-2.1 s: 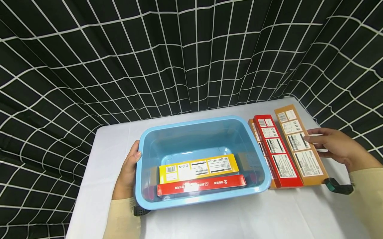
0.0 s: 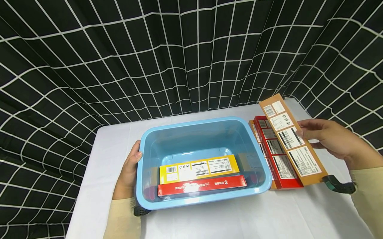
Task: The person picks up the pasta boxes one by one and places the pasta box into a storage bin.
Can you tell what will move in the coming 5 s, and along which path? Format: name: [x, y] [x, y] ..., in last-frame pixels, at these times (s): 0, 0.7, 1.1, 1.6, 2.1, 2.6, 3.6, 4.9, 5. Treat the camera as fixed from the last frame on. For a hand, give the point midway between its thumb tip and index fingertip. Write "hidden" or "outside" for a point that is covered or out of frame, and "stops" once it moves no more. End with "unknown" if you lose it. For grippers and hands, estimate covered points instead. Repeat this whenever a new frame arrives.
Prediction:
orange-brown pasta box: [291, 139] [291, 137] [289, 135] [283, 135] [279, 136] [273, 135] [259, 129] [240, 120] [239, 120]
right hand: [300, 129] [298, 126] [295, 125] [289, 123] [285, 123] [281, 123] [268, 118] [252, 110] [251, 110]

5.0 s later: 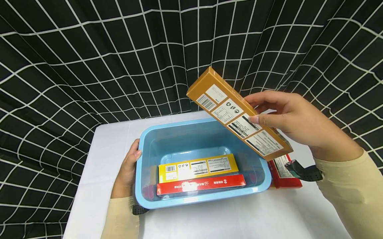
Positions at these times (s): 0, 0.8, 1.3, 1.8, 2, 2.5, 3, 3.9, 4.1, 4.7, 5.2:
orange-brown pasta box: [239, 119] [222, 117] [204, 123] [199, 128] [196, 129] [192, 133] [192, 137] [194, 142] [194, 143] [193, 149] [195, 153]
right hand: [251, 110] [233, 110] [214, 117] [206, 121] [202, 122] [197, 127] [194, 132] [196, 140] [196, 141] stops

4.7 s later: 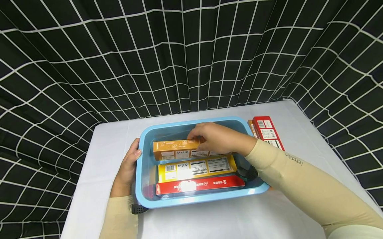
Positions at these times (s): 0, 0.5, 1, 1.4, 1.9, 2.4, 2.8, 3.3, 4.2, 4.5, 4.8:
right hand: [196, 145] [194, 143] [193, 139] [194, 132] [196, 126] [200, 119] [205, 112] [216, 102] [247, 91] [255, 91] [260, 94]

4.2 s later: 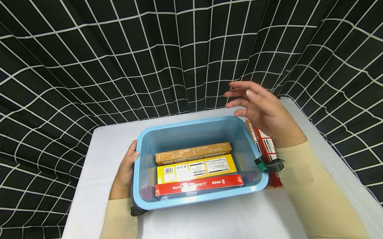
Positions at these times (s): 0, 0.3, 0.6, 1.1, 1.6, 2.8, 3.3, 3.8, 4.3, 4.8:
right hand: [241, 90] [250, 90] [255, 93] [264, 100] [271, 104] [287, 114] [292, 120] [293, 127] [289, 134] [284, 139]

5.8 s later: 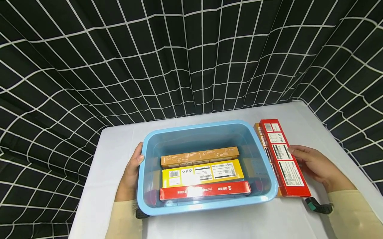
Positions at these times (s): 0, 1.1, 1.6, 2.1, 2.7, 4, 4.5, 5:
red pasta box: [284, 156] [289, 156] [289, 156] [291, 153] [292, 151] [296, 143] [296, 139] [297, 135]
right hand: [291, 150] [298, 150] [298, 150] [301, 147] [302, 143] [308, 135] [309, 131] [311, 126]

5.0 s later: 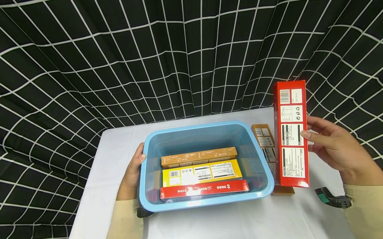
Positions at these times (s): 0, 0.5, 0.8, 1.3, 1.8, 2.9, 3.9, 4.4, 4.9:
red pasta box: [291, 134] [293, 130] [293, 128] [292, 124] [292, 121] [287, 115] [257, 121] [243, 127] [231, 134]
right hand: [304, 126] [307, 121] [307, 120] [309, 115] [309, 112] [302, 106] [272, 113] [257, 118] [245, 124]

